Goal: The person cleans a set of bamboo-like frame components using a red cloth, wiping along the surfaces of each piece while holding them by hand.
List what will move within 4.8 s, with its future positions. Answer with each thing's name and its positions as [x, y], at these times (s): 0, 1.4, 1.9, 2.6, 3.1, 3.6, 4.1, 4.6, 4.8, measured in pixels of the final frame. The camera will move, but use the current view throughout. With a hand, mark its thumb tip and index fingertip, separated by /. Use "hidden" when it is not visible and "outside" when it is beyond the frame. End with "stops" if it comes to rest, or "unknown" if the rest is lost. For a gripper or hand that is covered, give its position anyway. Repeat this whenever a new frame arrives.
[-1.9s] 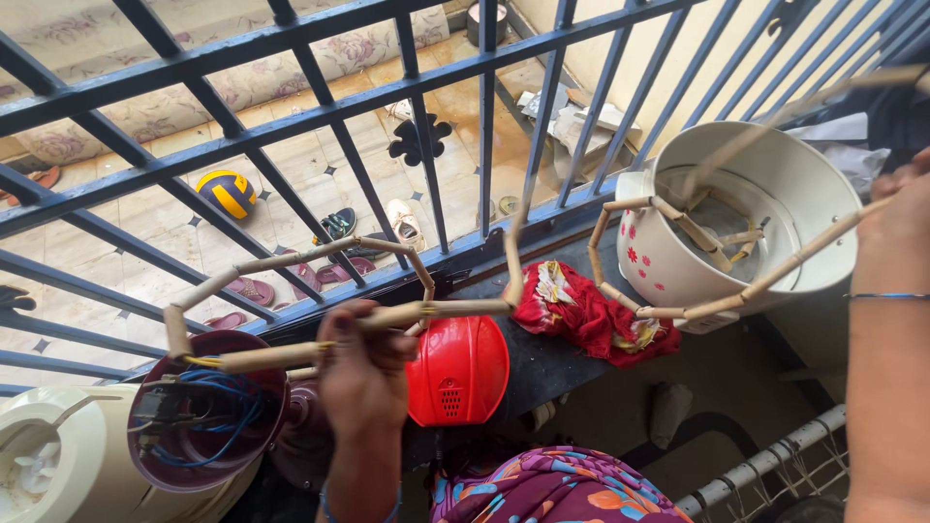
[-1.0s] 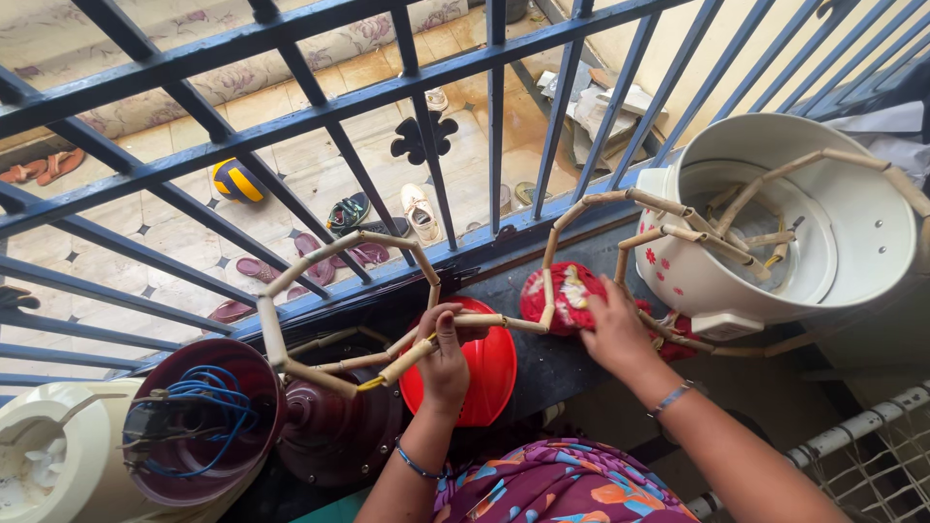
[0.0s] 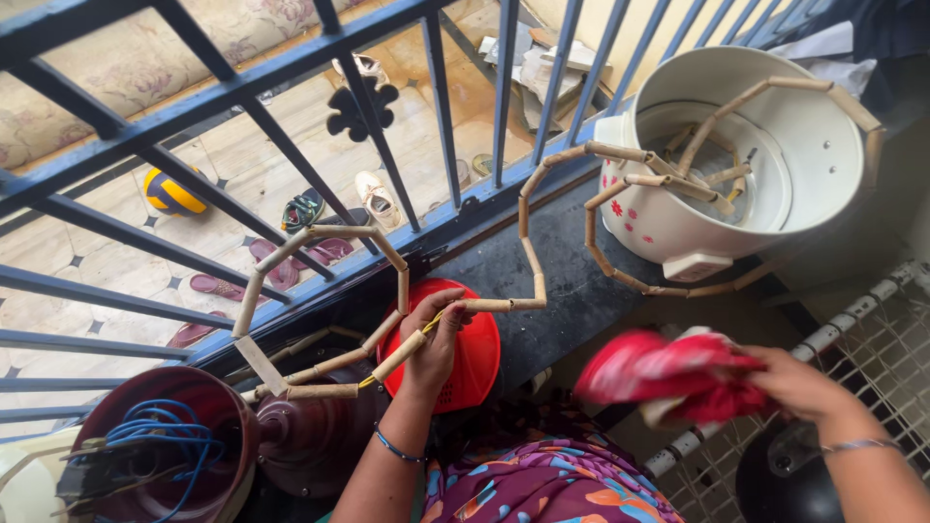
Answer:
string of bamboo-like tubes: [538, 280] [546, 275] [533, 250] [540, 255] [539, 261] [544, 267] [526, 271] stops
red patterned cloth: [676, 375] [557, 337] [574, 302] [643, 350] [690, 404] [620, 315] [520, 323] [574, 318] [570, 310]
left hand: [459, 307]/[463, 292] [461, 311]/[462, 302] [417, 301]/[424, 290] [427, 299]/[435, 285] [442, 300]/[441, 283] [465, 307]/[465, 292] [467, 325]/[471, 307] [457, 317]/[460, 305] [454, 316]/[458, 309]
right hand: [732, 387]/[712, 370] [595, 324]/[596, 295] [549, 282]/[557, 243] [668, 362]/[643, 345] [739, 390]/[713, 375] [643, 292]/[635, 272] [472, 342]/[466, 303] [608, 278]/[598, 263] [586, 287]/[578, 276]

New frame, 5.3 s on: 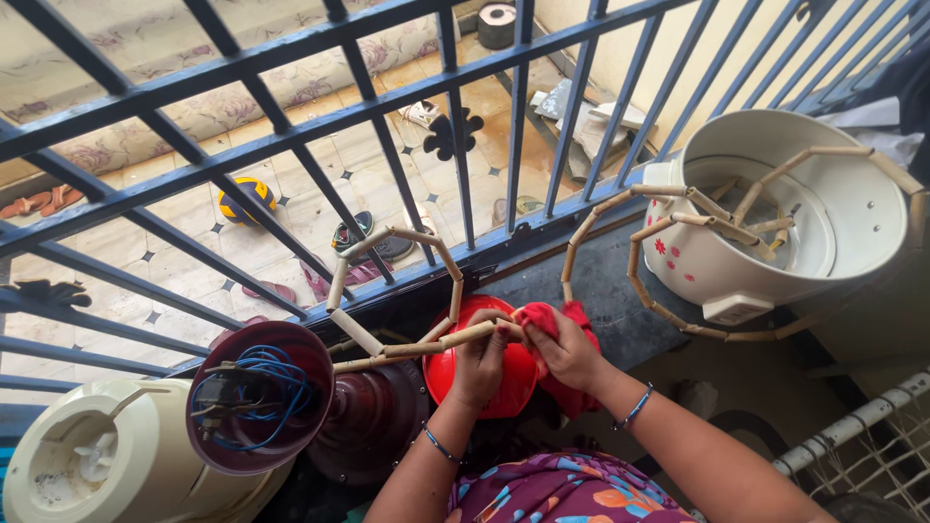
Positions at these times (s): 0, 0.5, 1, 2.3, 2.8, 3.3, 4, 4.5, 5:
string of bamboo-like tubes: [567, 291] [570, 316] [577, 306] [559, 310] [558, 284] [564, 298] [569, 305] stops
red patterned cloth: [559, 349] [630, 345] [580, 356] [581, 352] [570, 314] [590, 336] [598, 361] [578, 396] [594, 366]
left hand: [504, 328]/[508, 323] [473, 313]/[484, 310] [512, 332]/[518, 316] [493, 315]/[503, 310] [497, 313]/[506, 304] [502, 315]/[511, 305] [490, 312]/[503, 304] [535, 356]/[531, 321] [513, 329]/[511, 317]
right hand: [525, 328]/[516, 323] [664, 295]/[656, 289] [562, 365]/[557, 329] [588, 307]/[581, 296] [540, 336]/[533, 289] [603, 296]/[604, 276] [594, 325]/[601, 292] [546, 352]/[557, 345] [600, 323]/[602, 293]

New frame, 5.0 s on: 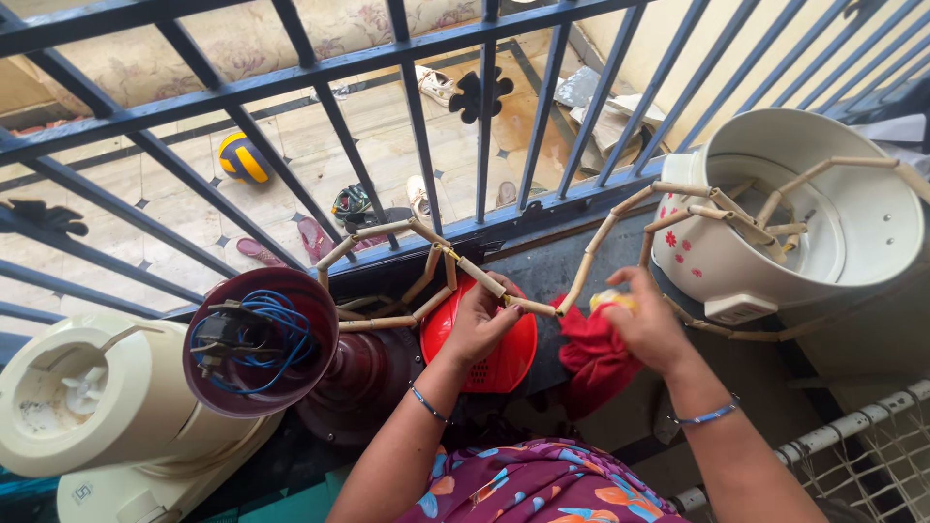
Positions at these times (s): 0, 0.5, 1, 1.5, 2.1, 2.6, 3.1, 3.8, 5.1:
string of bamboo-like tubes: [575, 288] [581, 274] [581, 280] [582, 269] [573, 258] [578, 269] [571, 278] [608, 275] [573, 286]
red patterned cloth: [596, 349] [561, 316] [600, 324] [571, 355] [562, 345] [630, 306] [606, 349] [582, 365] [612, 285]
left hand: [518, 306]/[517, 294] [513, 307]/[516, 295] [502, 293]/[506, 281] [516, 301]/[517, 294] [511, 300]/[510, 291] [493, 282]/[496, 279] [466, 280]/[475, 278] [511, 298]/[518, 290] [498, 288]/[506, 285]
right hand: [605, 307]/[610, 278] [523, 328]/[523, 279] [630, 293]/[630, 255] [554, 314]/[546, 292] [567, 303]/[561, 277] [652, 287]/[677, 263] [602, 293]/[605, 275] [565, 315]/[574, 300] [622, 281]/[635, 257]

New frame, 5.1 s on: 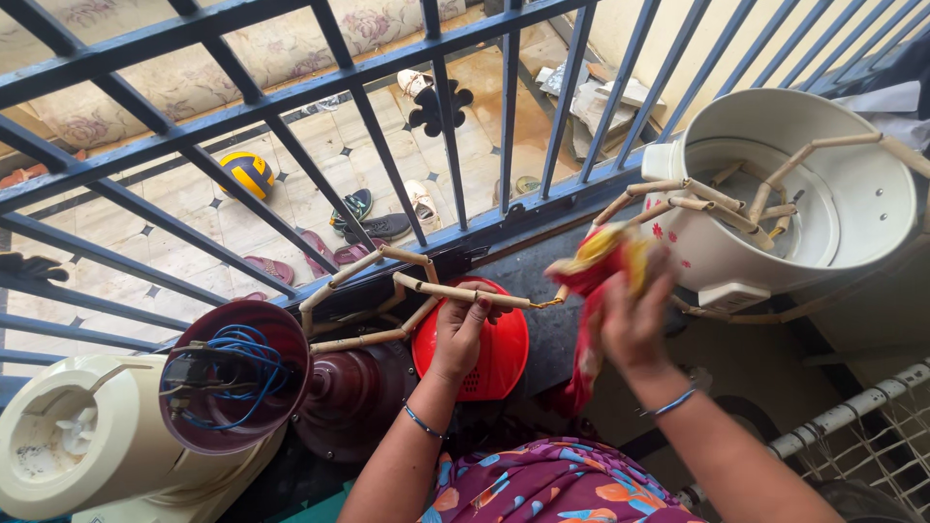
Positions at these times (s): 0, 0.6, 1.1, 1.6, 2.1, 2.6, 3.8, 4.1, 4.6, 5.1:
string of bamboo-like tubes: [561, 293] [574, 274] [578, 282] [572, 287] [578, 270] [571, 267] [583, 287] [584, 283] [577, 279] [594, 268]
red patterned cloth: [599, 291] [589, 351] [580, 352] [562, 360] [587, 336] [537, 346] [560, 373] [559, 367] [619, 323] [609, 322]
left hand: [486, 299]/[494, 296] [482, 302]/[492, 297] [533, 336]/[536, 322] [528, 335]/[530, 314] [514, 325]/[510, 316] [509, 319]/[505, 315] [513, 314]/[512, 305] [514, 316]/[513, 308] [495, 306]/[500, 299] [487, 299]/[494, 292]
right hand: [609, 286]/[620, 262] [570, 312]/[564, 281] [546, 326]/[544, 315] [546, 331]/[553, 318] [600, 295]/[605, 254] [541, 322]/[533, 291] [551, 330]/[549, 313] [555, 327]/[555, 303] [628, 285]/[627, 241] [575, 320]/[563, 305]

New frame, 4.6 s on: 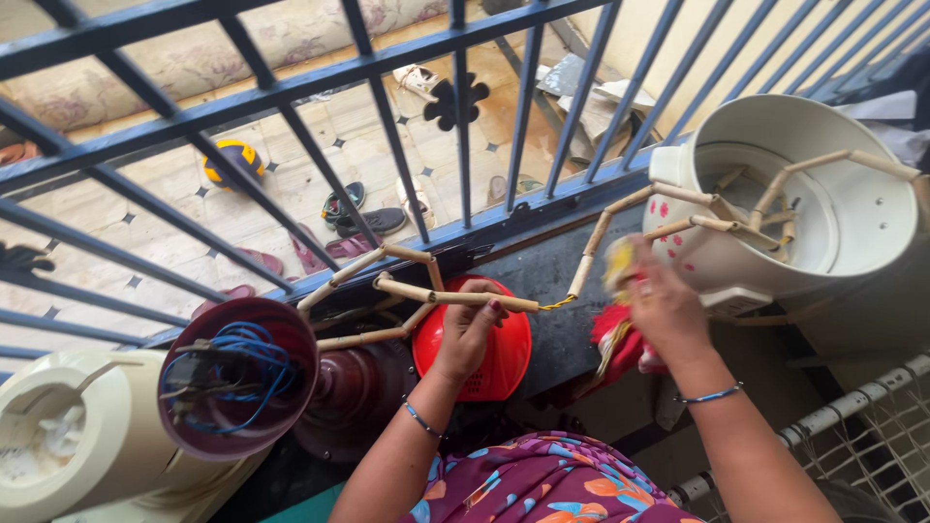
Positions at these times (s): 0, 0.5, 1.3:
string of bamboo-like tubes: [580, 278] [598, 267] [604, 272]
red patterned cloth: [620, 323] [611, 322] [587, 352]
left hand: [497, 304]/[502, 296] [490, 297]/[496, 289] [517, 321]/[516, 311]
right hand: [630, 285]/[630, 241] [577, 319]/[565, 304] [579, 307]/[578, 288]

